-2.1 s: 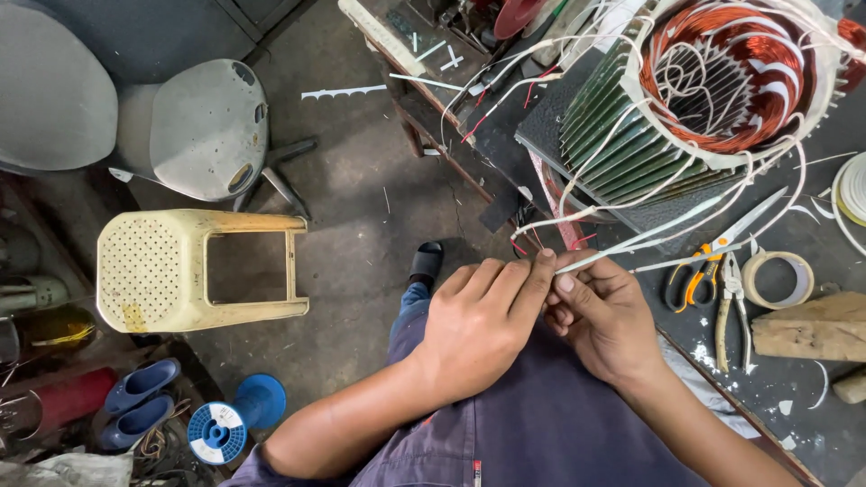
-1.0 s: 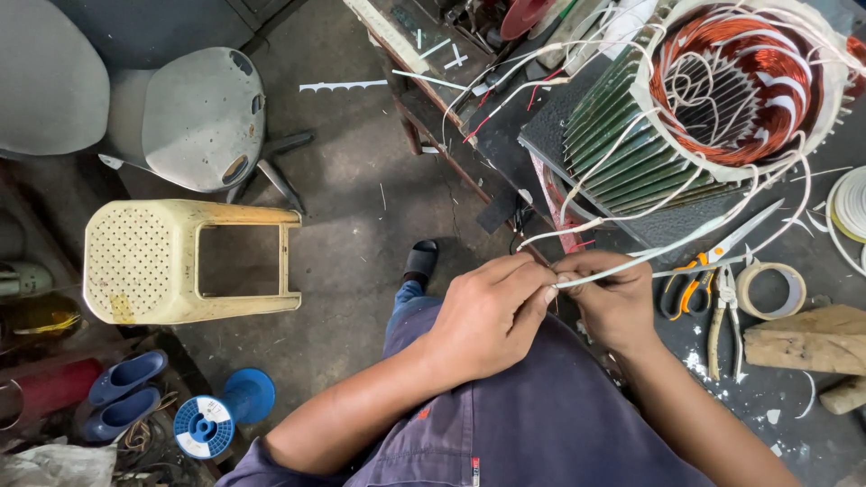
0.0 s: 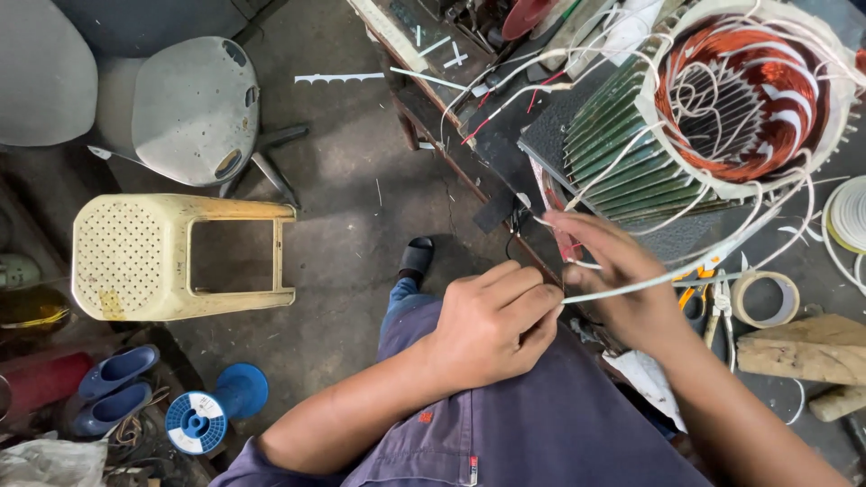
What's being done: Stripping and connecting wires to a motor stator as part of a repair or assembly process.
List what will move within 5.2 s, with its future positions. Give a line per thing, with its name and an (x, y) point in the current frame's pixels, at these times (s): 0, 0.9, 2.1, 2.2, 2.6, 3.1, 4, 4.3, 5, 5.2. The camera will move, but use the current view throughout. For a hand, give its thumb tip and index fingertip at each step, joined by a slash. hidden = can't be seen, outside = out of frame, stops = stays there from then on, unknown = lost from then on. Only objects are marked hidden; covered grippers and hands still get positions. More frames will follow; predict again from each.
white-sleeved stator lead wire with red end: (655, 281) (654, 282) (642, 286) (647, 285) (644, 281) (706, 233) (650, 287) (637, 283) (640, 283) (636, 273)
left hand: (552, 296)/(554, 307) (552, 306)/(551, 311) (543, 319)/(550, 326) (545, 322)/(551, 329) (541, 310)/(538, 318) (537, 301)/(526, 311) (548, 311)/(559, 320) (544, 305)/(543, 313) (548, 300)/(548, 307) (537, 283)/(538, 294)
right hand: (553, 271)/(552, 225) (594, 419)/(579, 378) (545, 286)/(536, 281) (547, 273)/(544, 268) (601, 337)/(598, 303) (590, 303)/(566, 300) (558, 271)/(554, 265) (599, 326)/(600, 274) (583, 359)/(572, 344) (570, 345)/(558, 330)

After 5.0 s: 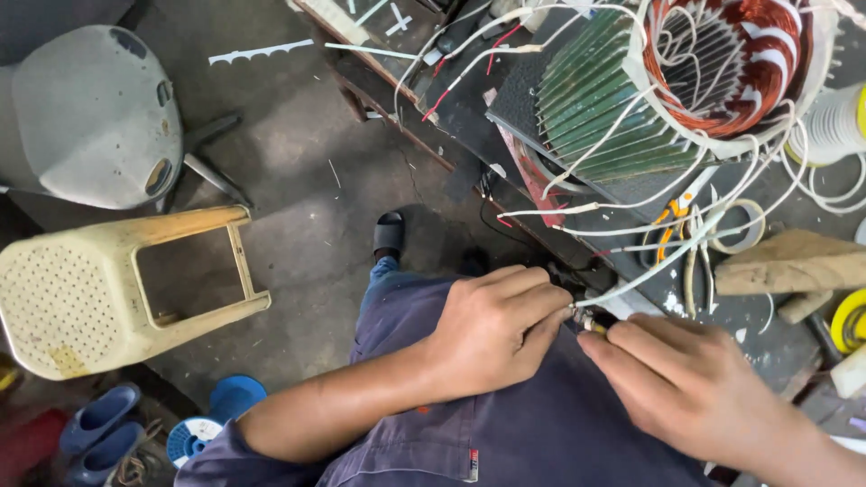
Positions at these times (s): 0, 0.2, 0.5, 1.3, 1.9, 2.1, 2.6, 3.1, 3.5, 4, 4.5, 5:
white-sleeved stator lead wire with red end: (655, 271) (647, 257) (624, 238) (578, 258) (652, 237) (652, 244) (659, 228) (751, 165) (657, 244) (666, 235) (600, 252) (659, 235)
left hand: (563, 303)/(563, 309) (549, 287)/(551, 298) (521, 261)/(533, 273) (535, 252)/(528, 267) (543, 255)/(543, 265) (544, 264)/(552, 273) (549, 250)/(541, 262) (546, 250)/(534, 266) (550, 260)/(550, 271) (555, 260)/(551, 266) (548, 256)/(544, 263) (549, 251)/(550, 261)
right hand: (605, 354)/(592, 341) (586, 337)/(572, 323) (535, 262)/(526, 268) (573, 240)/(564, 247) (558, 294)/(550, 293) (545, 250)/(538, 246) (619, 299)/(627, 281) (576, 264)/(574, 271) (572, 298)/(562, 301) (608, 302)/(600, 253) (593, 230)/(581, 238) (578, 295)/(565, 281)

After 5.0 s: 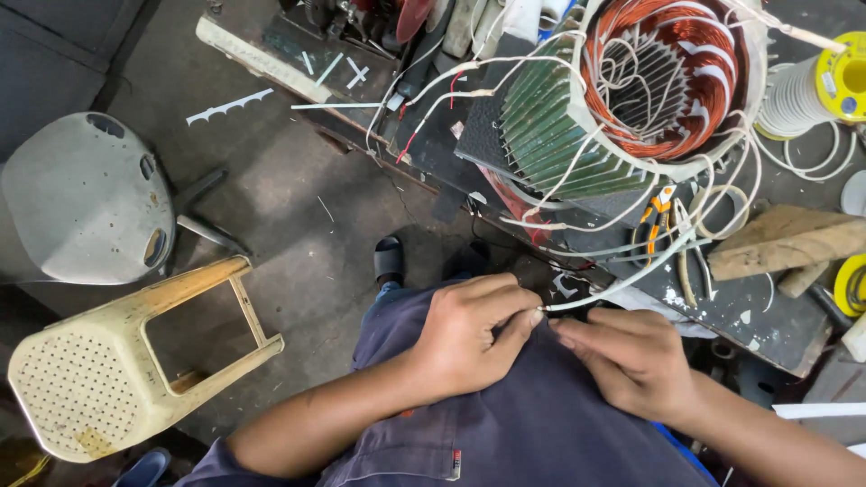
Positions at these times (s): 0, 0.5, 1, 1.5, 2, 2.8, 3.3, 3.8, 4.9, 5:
white-sleeved stator lead wire with red end: (636, 276) (633, 268) (565, 300) (626, 270) (633, 275) (565, 305) (632, 276) (622, 266) (633, 262) (635, 263)
left hand: (533, 306)/(536, 315) (534, 308)/(548, 315) (532, 311)/(532, 307) (527, 297)/(530, 303) (536, 303)/(547, 313) (532, 308)/(533, 315) (538, 303)/(536, 310) (528, 303)/(535, 317) (541, 331)/(540, 318) (532, 300)/(536, 309)
right hand: (570, 339)/(555, 327) (537, 275)/(536, 268) (550, 292)/(549, 288) (586, 343)/(562, 319) (531, 293)/(523, 289) (559, 291)/(567, 293) (580, 361)/(574, 342) (526, 284)/(515, 284) (550, 310)/(544, 304) (553, 315)/(547, 310)

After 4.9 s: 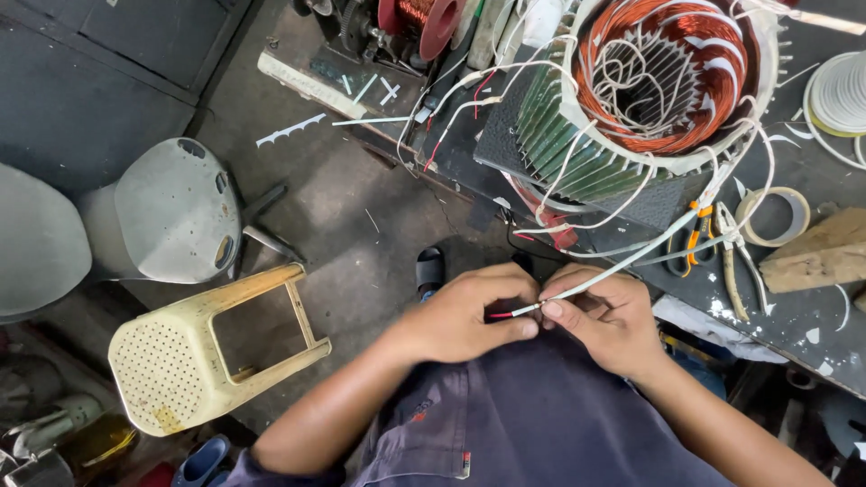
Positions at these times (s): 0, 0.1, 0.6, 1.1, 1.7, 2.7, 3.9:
white-sleeved stator lead wire with red end: (629, 260) (630, 260) (632, 260) (632, 257) (608, 271) (640, 269) (637, 283)
left hand: (537, 325)/(538, 314) (527, 295)/(536, 306) (537, 286)/(539, 273) (530, 291)/(543, 274) (537, 303)/(555, 291) (571, 328)/(579, 326) (569, 335)/(580, 326)
right hand: (546, 306)/(541, 300) (548, 310)/(543, 306) (552, 302)/(548, 295) (537, 299)/(536, 288) (540, 316)/(555, 300) (575, 319)/(570, 339) (580, 347)/(592, 342)

